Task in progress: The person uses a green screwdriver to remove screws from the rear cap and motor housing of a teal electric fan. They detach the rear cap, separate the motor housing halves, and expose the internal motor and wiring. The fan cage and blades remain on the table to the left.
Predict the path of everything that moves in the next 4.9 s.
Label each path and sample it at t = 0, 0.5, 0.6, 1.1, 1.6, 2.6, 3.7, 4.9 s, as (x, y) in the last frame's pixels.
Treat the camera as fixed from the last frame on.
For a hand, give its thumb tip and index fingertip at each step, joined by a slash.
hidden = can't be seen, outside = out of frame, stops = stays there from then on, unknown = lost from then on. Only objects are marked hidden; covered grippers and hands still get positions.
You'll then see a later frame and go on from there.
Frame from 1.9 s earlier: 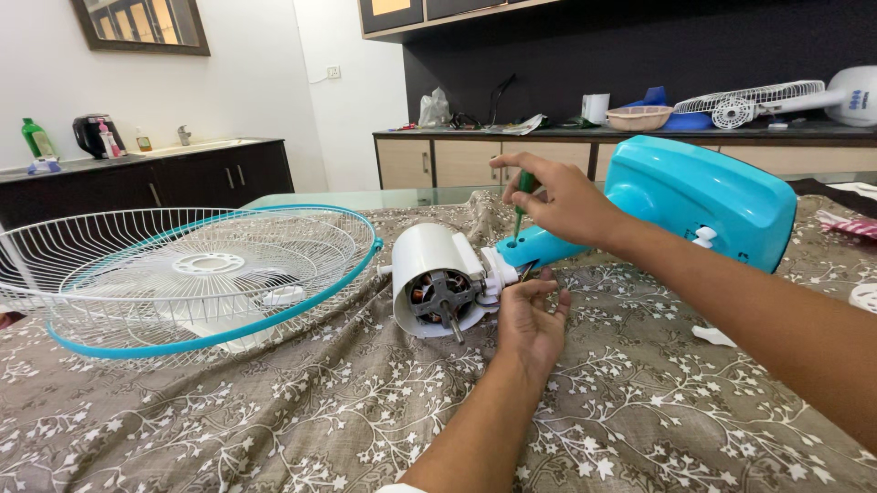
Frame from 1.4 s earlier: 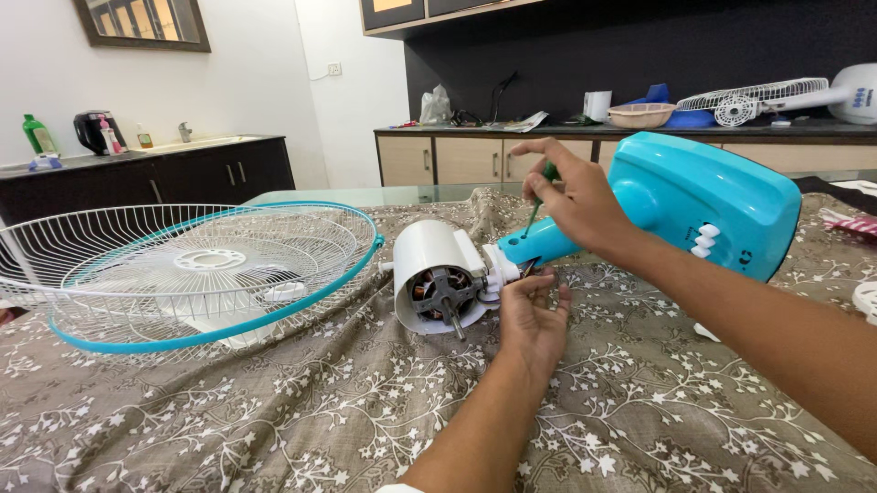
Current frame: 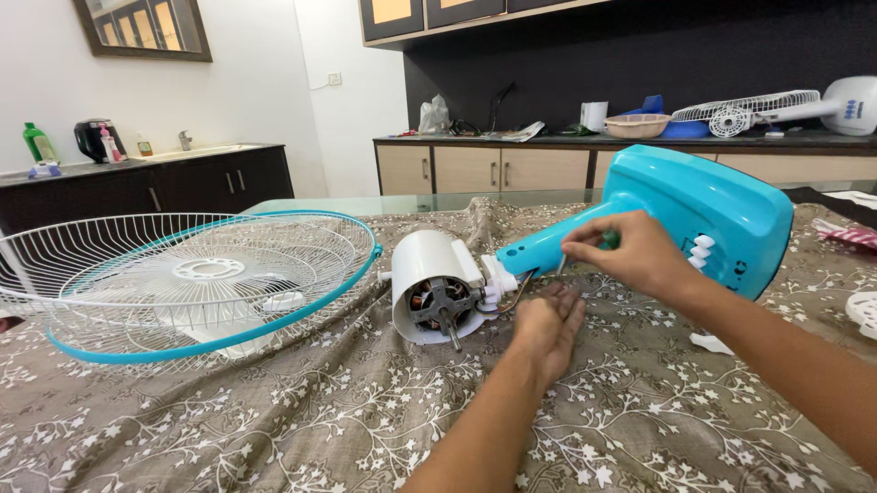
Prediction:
green screwdriver: (610, 240) (664, 273) (658, 275) (646, 289) (619, 312) (594, 339) stops
long metal screw: (562, 263) (592, 281) (592, 279) (588, 283) (578, 286) (584, 288) (566, 298) (569, 304)
left hand: (559, 301)/(561, 282) (589, 288)/(592, 283) (586, 285)/(587, 278) (585, 282)/(584, 279) (574, 286)/(573, 283) (582, 281)/(581, 280) (564, 297)/(560, 285) (562, 301)/(559, 297)
right hand: (566, 252)/(566, 244) (619, 280)/(607, 272) (613, 285)/(603, 278) (604, 296)/(595, 284) (589, 320)/(584, 284) (599, 302)/(588, 286) (582, 310)/(568, 302) (585, 317)/(582, 305)

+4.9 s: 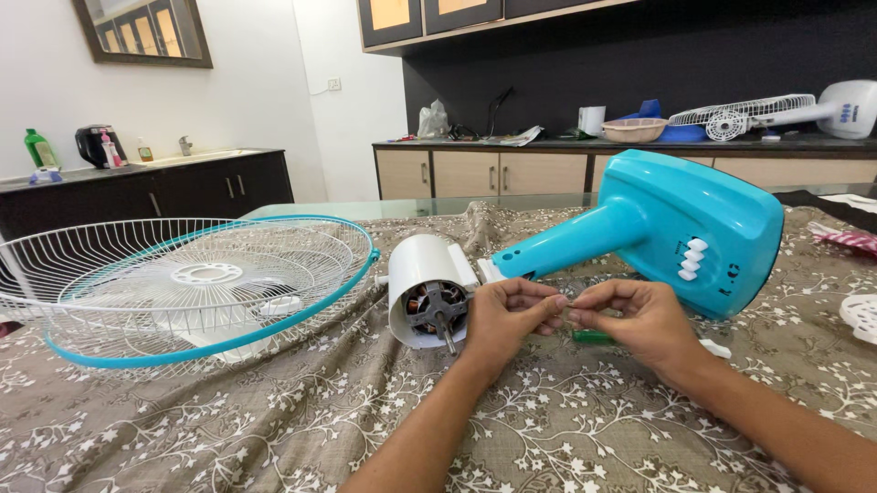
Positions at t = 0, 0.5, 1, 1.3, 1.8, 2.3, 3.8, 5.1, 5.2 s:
right hand: (583, 317)/(581, 305) (585, 305)/(573, 298) (585, 313)/(578, 301) (586, 298)/(572, 301) (588, 301)/(574, 299) (590, 311)/(580, 300) (587, 314)/(575, 303) (581, 318)/(572, 304) (580, 317)/(571, 304)

